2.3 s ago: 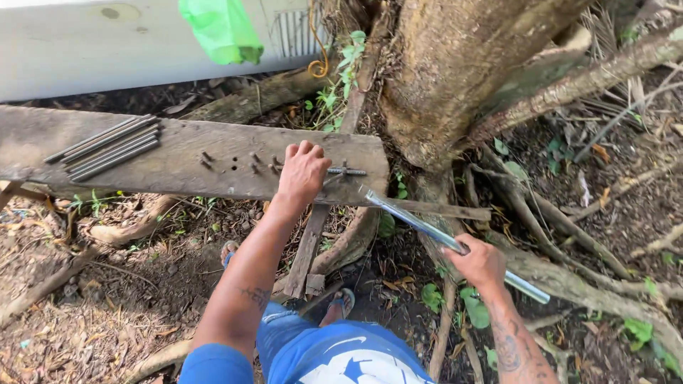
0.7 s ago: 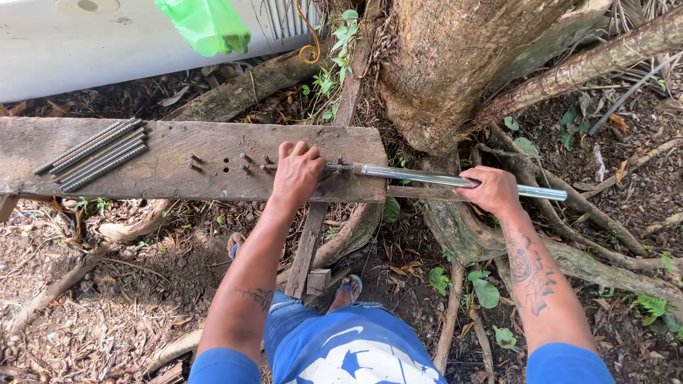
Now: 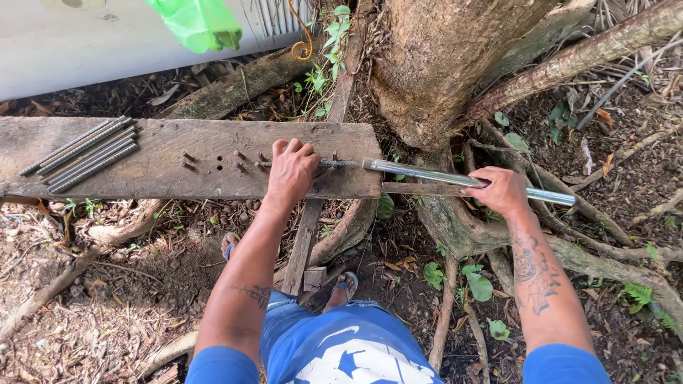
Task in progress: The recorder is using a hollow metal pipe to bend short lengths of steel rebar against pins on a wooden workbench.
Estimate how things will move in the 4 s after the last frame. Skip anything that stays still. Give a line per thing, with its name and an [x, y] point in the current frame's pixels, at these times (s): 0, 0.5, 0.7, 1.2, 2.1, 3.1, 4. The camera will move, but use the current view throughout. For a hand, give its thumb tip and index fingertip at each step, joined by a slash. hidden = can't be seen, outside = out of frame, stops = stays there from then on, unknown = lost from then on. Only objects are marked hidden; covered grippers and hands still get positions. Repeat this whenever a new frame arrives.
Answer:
shiny hollow metal pipe: [468, 182] [465, 176] [461, 172] [456, 173] [452, 173] [452, 177] [419, 181]
left hand: [310, 163]/[316, 161] [311, 163]/[317, 160] [311, 165]/[318, 160] [316, 160]/[321, 157] [319, 160]/[325, 156] stops
right hand: [462, 190]/[471, 180] [460, 185]/[466, 171] [456, 181]/[462, 170] [452, 182]/[457, 171] [451, 184]/[455, 169] [452, 186]/[456, 173] [503, 215]/[503, 212]

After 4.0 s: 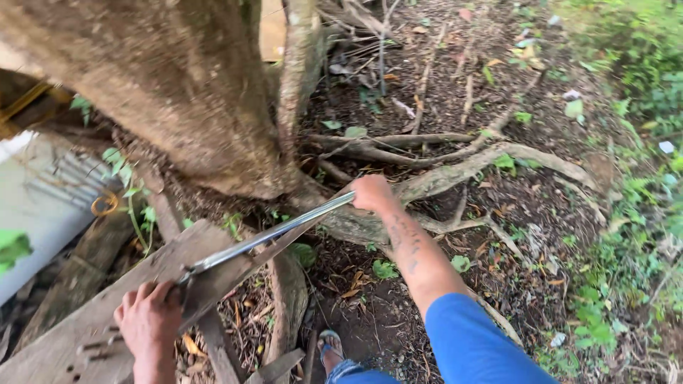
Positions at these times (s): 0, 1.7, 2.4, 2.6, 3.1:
shiny hollow metal pipe: [280, 229] [278, 249] [299, 310] [304, 323] [312, 320]
short ribbed steel rebar: [178, 284] [163, 216] [172, 288] [168, 300] [174, 304]
left hand: [176, 291]/[172, 284] [150, 248]/[148, 248] [157, 297]/[152, 294] [154, 307]/[151, 306] [157, 311]/[156, 306]
right hand: [357, 200]/[356, 198] [363, 276]/[371, 274] [353, 345]/[361, 346] [360, 358]/[362, 356] [371, 360]/[375, 356]

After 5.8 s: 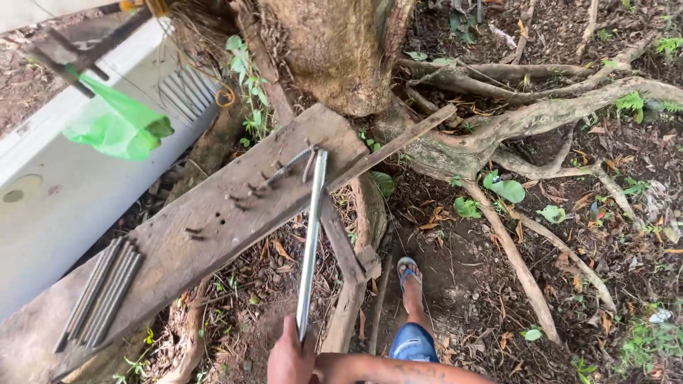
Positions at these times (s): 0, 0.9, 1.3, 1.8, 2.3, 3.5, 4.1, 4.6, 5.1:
shiny hollow metal pipe: [309, 251] [315, 241] [319, 248] [337, 237] [359, 234] [370, 272] [376, 265] [370, 301] [323, 330]
short ribbed steel rebar: [298, 157] [298, 157] [298, 157] [298, 157] [298, 157] [298, 157] [319, 176] [261, 216] [228, 239]
left hand: [309, 328]/[297, 314] [321, 337]/[295, 303] [317, 345]/[293, 309] [333, 349]/[318, 308] [348, 336]/[347, 314] [382, 370]/[368, 352] [417, 347]/[400, 344] [430, 372]/[416, 371] outside
right hand: outside [297, 294]/[302, 300] [296, 291]/[299, 293] [320, 278]/[325, 280] [329, 283]/[331, 286] [409, 286]/[408, 281] [335, 168]/[331, 158] unknown

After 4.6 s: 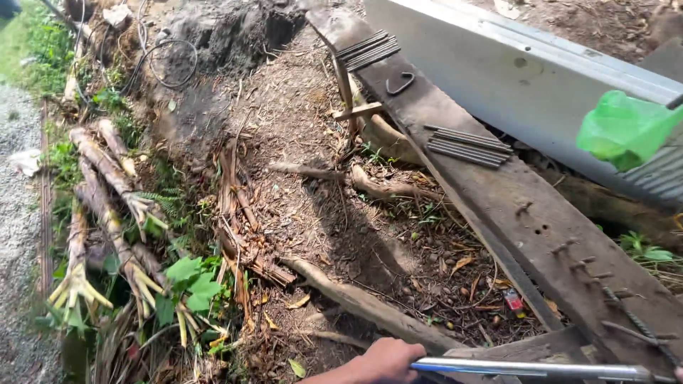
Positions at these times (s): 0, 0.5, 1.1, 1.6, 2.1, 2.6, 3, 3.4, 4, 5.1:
shiny hollow metal pipe: [512, 369] [505, 305] [463, 315] [458, 294] [424, 315] [422, 323] [424, 317] [423, 309] [421, 303] [428, 317]
short ribbed steel rebar: outside [631, 261] [661, 310] [616, 236] [563, 271] [544, 273] [541, 276] [537, 279] [537, 278] [529, 279]
left hand: [414, 373]/[419, 360] [416, 317]/[420, 307] [407, 315]/[408, 303] [401, 312]/[400, 298] [381, 327]/[377, 316] [378, 339]/[371, 327] [383, 338]/[375, 325] [383, 325]/[372, 315] [380, 315]/[371, 304] [381, 331]/[373, 320]

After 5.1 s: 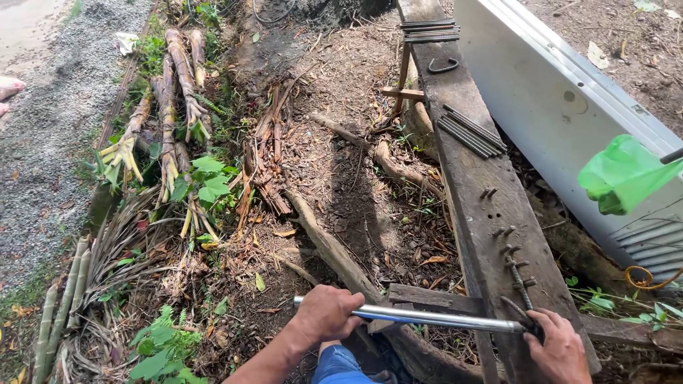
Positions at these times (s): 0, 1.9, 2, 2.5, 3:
shiny hollow metal pipe: [411, 316] [413, 325] [424, 321] [478, 354] [481, 349]
short ribbed steel rebar: [526, 299] [547, 319] [563, 326] outside outside
left hand: [361, 321]/[354, 308] [367, 332]/[360, 320] [378, 326]/[372, 312] [404, 337]/[411, 319] [415, 328]/[419, 310]
right hand: [527, 337]/[532, 311] [555, 365]/[560, 341] [564, 370]/[571, 347] outside outside

